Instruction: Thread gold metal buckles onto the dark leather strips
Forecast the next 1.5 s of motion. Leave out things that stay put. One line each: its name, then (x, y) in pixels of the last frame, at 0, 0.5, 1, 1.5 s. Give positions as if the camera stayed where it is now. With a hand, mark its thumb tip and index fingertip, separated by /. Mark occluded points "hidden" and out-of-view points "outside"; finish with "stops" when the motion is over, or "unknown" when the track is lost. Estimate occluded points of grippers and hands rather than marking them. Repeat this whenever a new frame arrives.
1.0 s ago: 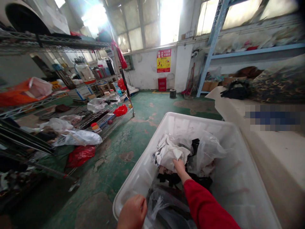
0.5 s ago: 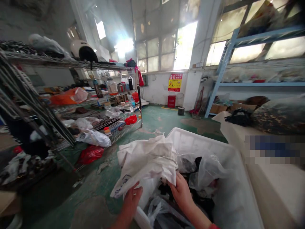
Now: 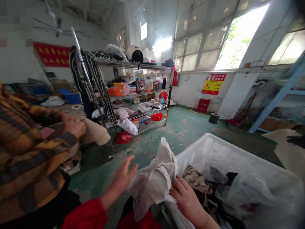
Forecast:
white cloth bag: (153, 179) (120, 204) (90, 198) (87, 187)
left hand: (136, 165)/(135, 159) (126, 192)/(128, 190) (58, 191)/(72, 197) unknown
right hand: (177, 193)/(169, 191) (140, 203)/(135, 202) (135, 175)/(124, 169) (138, 160)/(128, 155)

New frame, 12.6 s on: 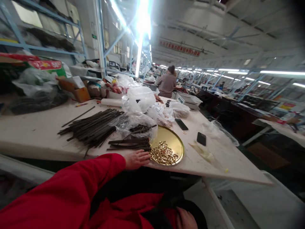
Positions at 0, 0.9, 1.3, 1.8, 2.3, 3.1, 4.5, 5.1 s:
dark leather strip: (143, 130) (143, 130) (143, 130) (143, 130) (150, 154) (146, 164) (144, 163) (147, 160)
left hand: (142, 164)/(149, 163) (143, 166)/(150, 160) (144, 162)/(149, 156) (146, 130)/(145, 129) (149, 156)/(148, 160) (144, 167)/(144, 172) (141, 166)/(142, 172) (145, 160)/(144, 167)

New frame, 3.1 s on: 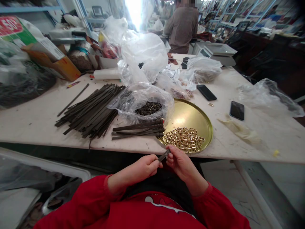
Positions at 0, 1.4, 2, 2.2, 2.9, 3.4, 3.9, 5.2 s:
dark leather strip: (162, 158) (159, 156) (162, 154) (160, 151) (160, 142) (158, 144) (156, 146) (157, 158)
gold metal buckle: hidden hidden hidden hidden (168, 146) (162, 151) (164, 149) (160, 160)
left hand: (159, 163)/(160, 168) (155, 163)/(157, 168) (160, 157)/(158, 164) (158, 153)/(157, 160) (165, 145)/(161, 150) (161, 150)/(158, 156) (155, 150)/(154, 158) (159, 160)/(155, 162)
right hand: (170, 146)/(168, 149) (171, 154)/(170, 151) (175, 143)/(174, 144) (176, 137)/(176, 135) (167, 146)/(169, 150) (164, 158)/(161, 155) (165, 152)/(164, 146) (166, 162)/(159, 160)

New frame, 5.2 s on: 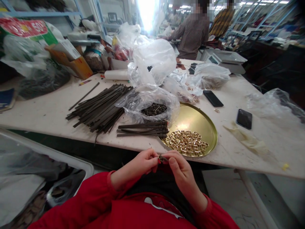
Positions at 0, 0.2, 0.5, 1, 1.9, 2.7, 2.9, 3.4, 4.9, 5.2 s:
dark leather strip: (159, 157) (158, 160) (160, 160) (161, 160) (159, 158) (152, 140) (151, 137) (150, 127) (159, 148) (157, 149)
gold metal buckle: (162, 158) (159, 162) (161, 162) (161, 161) (162, 162) (153, 139) (152, 138) (152, 128) hidden hidden
small dark keeper loop: hidden hidden hidden hidden hidden hidden hidden (154, 124) (160, 147) (159, 149)
left hand: (161, 159)/(157, 161) (160, 161)/(156, 162) (161, 163)/(158, 165) (161, 163)/(159, 165) (156, 160)/(159, 156) (153, 139)/(153, 144) (152, 136)/(151, 141) (151, 127)/(150, 132) (159, 150)/(157, 156) (159, 151)/(157, 155)
right hand: (168, 160)/(161, 158) (161, 165)/(158, 162) (163, 163)/(165, 165) (166, 161)/(166, 161) (165, 161)/(164, 157) (159, 119)/(158, 118) (155, 112)/(155, 112) (154, 123)/(154, 127) (161, 145)/(162, 148) (160, 148)/(160, 150)

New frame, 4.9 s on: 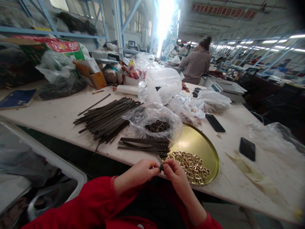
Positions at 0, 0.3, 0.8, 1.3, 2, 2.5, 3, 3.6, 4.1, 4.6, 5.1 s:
dark leather strip: (160, 168) (159, 169) (159, 167) (157, 175) (155, 177) (156, 187) (156, 189) (156, 196) (156, 203) (153, 191) (152, 190)
gold metal buckle: hidden hidden (163, 169) (163, 168) (167, 174) (169, 185) (171, 190) (170, 197) (169, 199) (159, 192) (159, 192)
small dark keeper loop: (162, 167) (160, 169) hidden hidden (157, 178) (158, 188) (158, 189) hidden hidden (155, 191) (154, 191)
left hand: (160, 170)/(157, 177) (160, 171)/(158, 176) (159, 171)/(162, 165) (160, 172)/(161, 160) (156, 182)/(160, 173) (155, 195)/(163, 182) (158, 190)/(158, 188) (157, 197)/(149, 209) (155, 207)/(149, 217) (151, 194)/(147, 201) (151, 194)/(146, 201)
right hand: (163, 165)/(164, 168) (161, 169)/(161, 170) (162, 171)/(163, 170) (160, 170)/(155, 164) (160, 173)/(161, 172) (159, 186)/(162, 186) (160, 188)/(163, 190) (159, 196)/(162, 199) (163, 195)/(159, 196) (160, 195)/(158, 186) (155, 197)/(157, 187)

